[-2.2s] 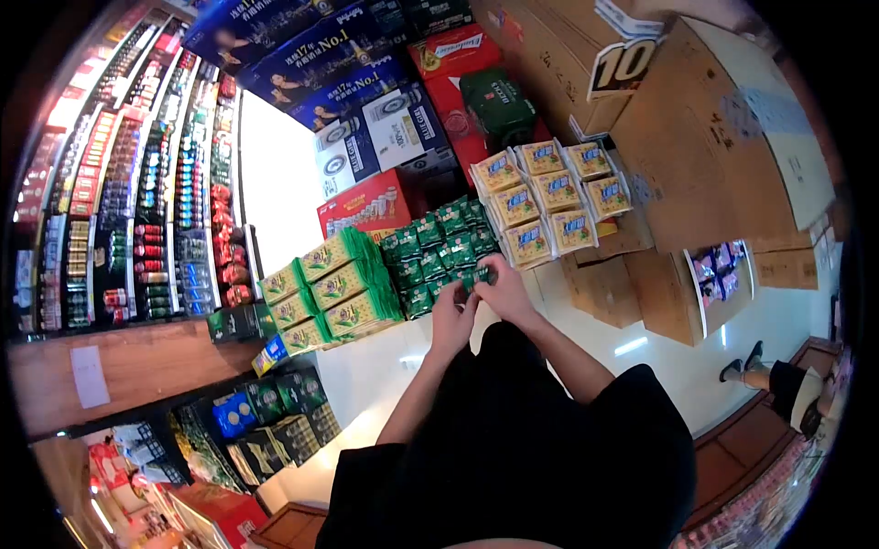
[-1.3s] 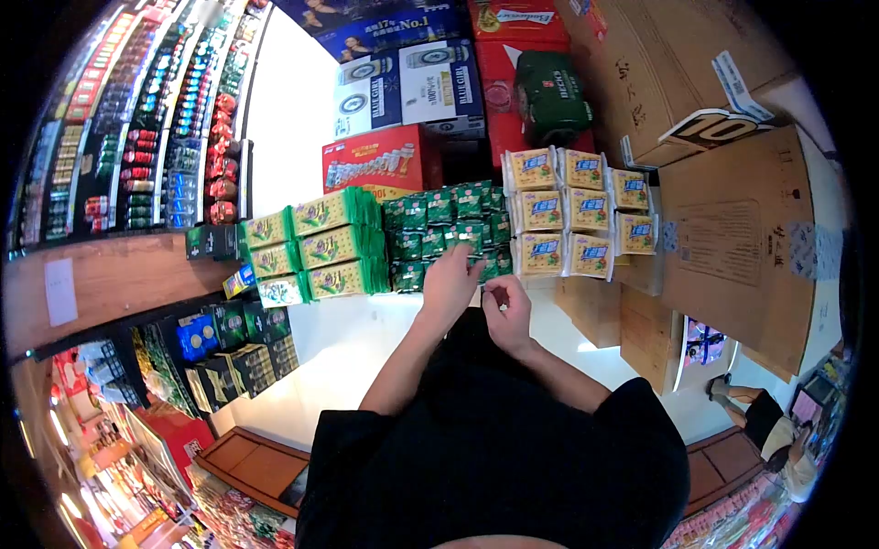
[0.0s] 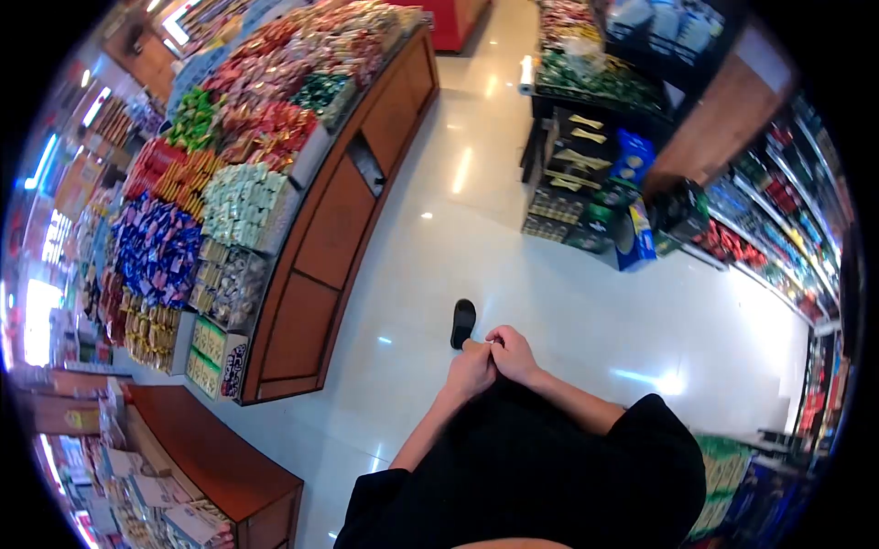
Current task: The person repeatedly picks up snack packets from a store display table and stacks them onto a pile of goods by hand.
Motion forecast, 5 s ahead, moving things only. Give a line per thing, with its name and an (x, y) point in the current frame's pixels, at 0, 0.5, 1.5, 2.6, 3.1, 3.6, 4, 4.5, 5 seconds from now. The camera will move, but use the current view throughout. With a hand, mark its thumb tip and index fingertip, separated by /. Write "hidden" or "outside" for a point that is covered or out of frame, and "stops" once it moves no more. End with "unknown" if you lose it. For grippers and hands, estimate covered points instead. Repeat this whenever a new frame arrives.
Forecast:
small dark green snack packet: hidden hidden hidden (311, 91) (325, 105) (398, 169) (465, 269) (562, 415) (612, 528)
left hand: (491, 358)/(491, 354) (410, 221)/(406, 222) (334, 90)/(333, 96) (313, 85)/(308, 90) (328, 99)/(336, 110) (397, 157)/(400, 158) (464, 263)/(459, 257) (564, 411)/(550, 403) (618, 526)/(611, 514)
right hand: (496, 343)/(491, 338) (411, 208)/(408, 209) (333, 93)/(334, 95) (315, 95)/(317, 99) (325, 100)/(328, 101) (390, 167)/(401, 167) (454, 265)/(460, 256) (553, 413)/(551, 402) (605, 527)/(603, 520)

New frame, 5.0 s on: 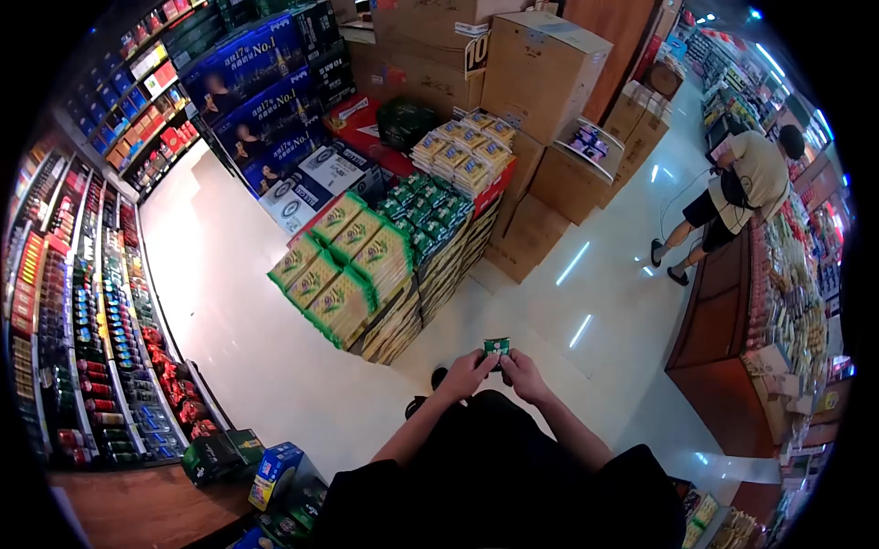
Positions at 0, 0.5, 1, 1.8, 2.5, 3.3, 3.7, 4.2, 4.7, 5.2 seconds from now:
small dark green snack packet: (496, 347) (449, 224) (418, 152) (424, 157) hidden hidden hidden hidden hidden hidden
left hand: (494, 357)/(489, 365) (452, 222)/(441, 230) (423, 152)/(409, 154) (433, 158)/(418, 157) (499, 323)/(487, 332) outside outside outside outside outside
right hand: (503, 357)/(500, 365) (455, 232)/(456, 240) (447, 188)/(447, 179) (447, 193)/(443, 178) (465, 285)/(442, 265) (510, 517)/(486, 516) outside outside outside outside

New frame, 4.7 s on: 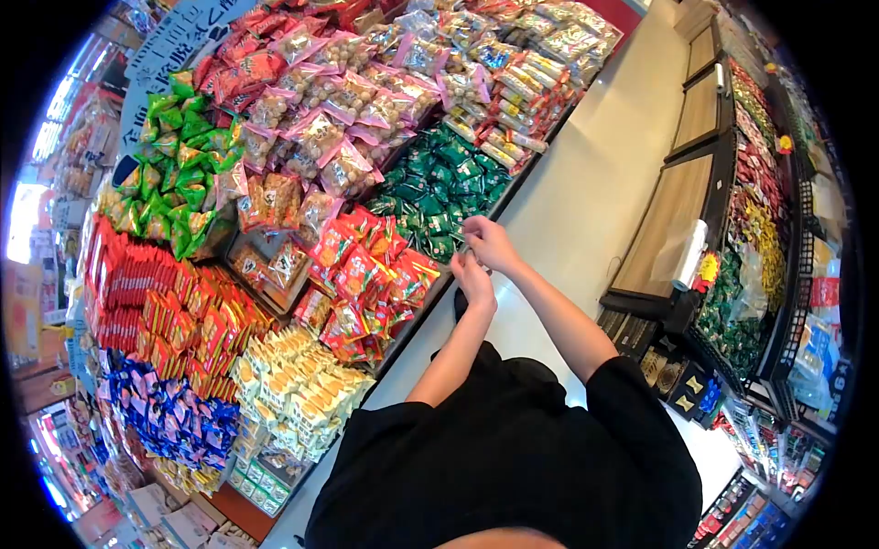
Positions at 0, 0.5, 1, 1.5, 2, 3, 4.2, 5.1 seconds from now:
small dark green snack packet: hidden (440, 226) (477, 243) (579, 443) (548, 541) outside outside hidden
left hand: (468, 252)/(465, 249) (443, 232)/(458, 225) (480, 248)/(487, 254) (590, 444)/(583, 439) (551, 542)/(546, 539) outside outside outside
right hand: (467, 233)/(466, 226) (447, 252)/(448, 247) (474, 248)/(473, 241) (579, 443)/(572, 442) (548, 546)/(548, 541) outside outside outside

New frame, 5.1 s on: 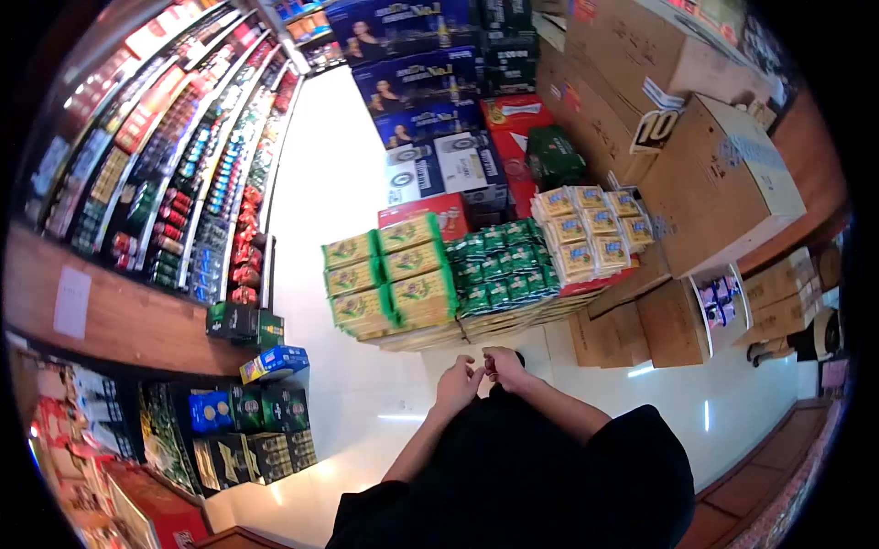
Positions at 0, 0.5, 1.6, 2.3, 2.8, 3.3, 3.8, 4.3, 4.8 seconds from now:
small dark green snack packet: hidden hidden hidden hidden hidden outside outside outside (401, 507)
left hand: (484, 370)/(471, 362) (378, 477)/(375, 476) outside outside outside outside outside outside (406, 518)/(411, 503)
right hand: (485, 348)/(485, 357) (374, 458)/(379, 461) outside outside outside outside outside outside (389, 519)/(393, 516)

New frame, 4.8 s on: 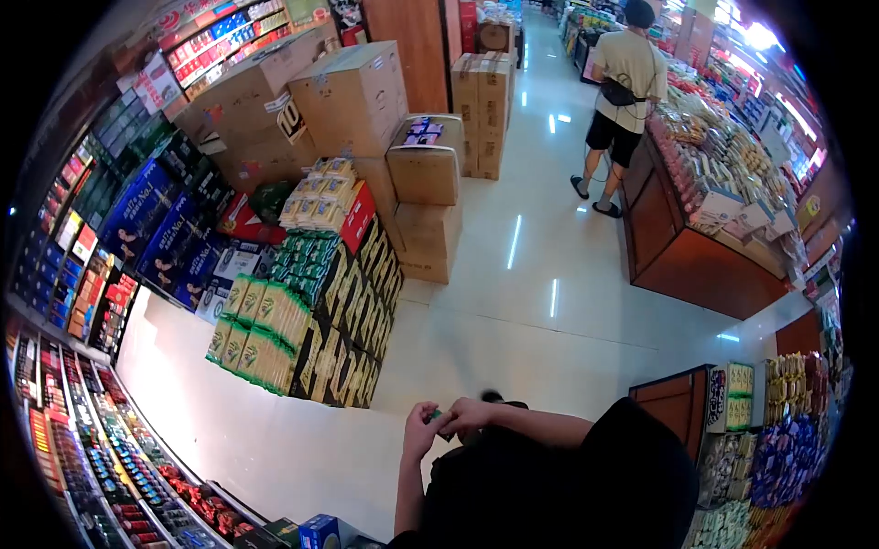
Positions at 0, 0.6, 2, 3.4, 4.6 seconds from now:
small dark green snack packet: (434, 416) (352, 306) (294, 238) hidden hidden
left hand: (448, 415)/(436, 407) (351, 303)/(352, 309) (301, 234)/(293, 237) (461, 491)/(465, 494) outside
right hand: (444, 433)/(448, 433) (356, 311)/(363, 316) (323, 237)/(329, 236) (463, 486)/(458, 493) outside

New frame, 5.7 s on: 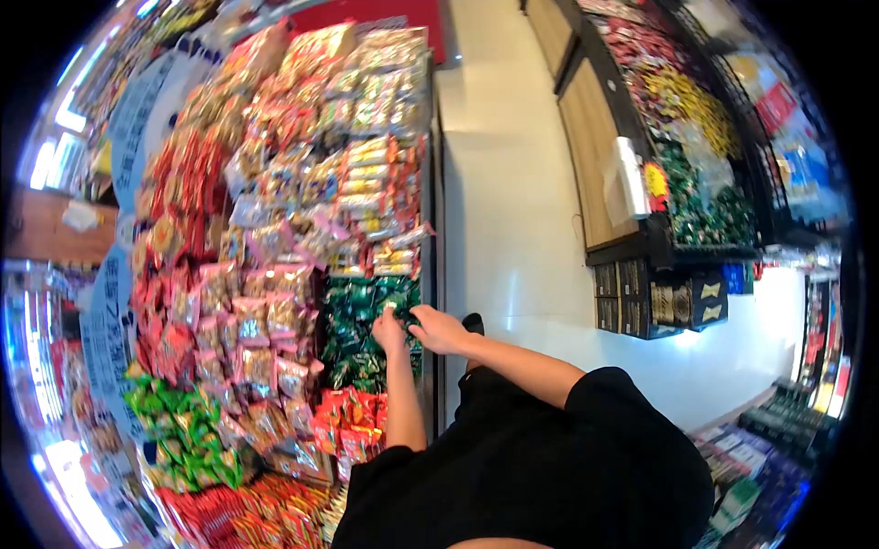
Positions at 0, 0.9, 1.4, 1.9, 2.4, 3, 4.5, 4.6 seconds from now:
small dark green snack packet: (402, 316) (644, 470) (666, 502) (696, 531) (705, 540) (711, 546) stops
left hand: (388, 304)/(393, 314) (655, 469)/(646, 464) (673, 500)/(668, 497) (698, 530)/(694, 526) (705, 540)/(702, 539) (712, 545)/(711, 543) stops
right hand: (413, 331)/(414, 312) (644, 471)/(633, 471) (666, 505)/(657, 505) (697, 533)/(692, 533) (704, 541)/(699, 543) (711, 548)/(707, 548) stops

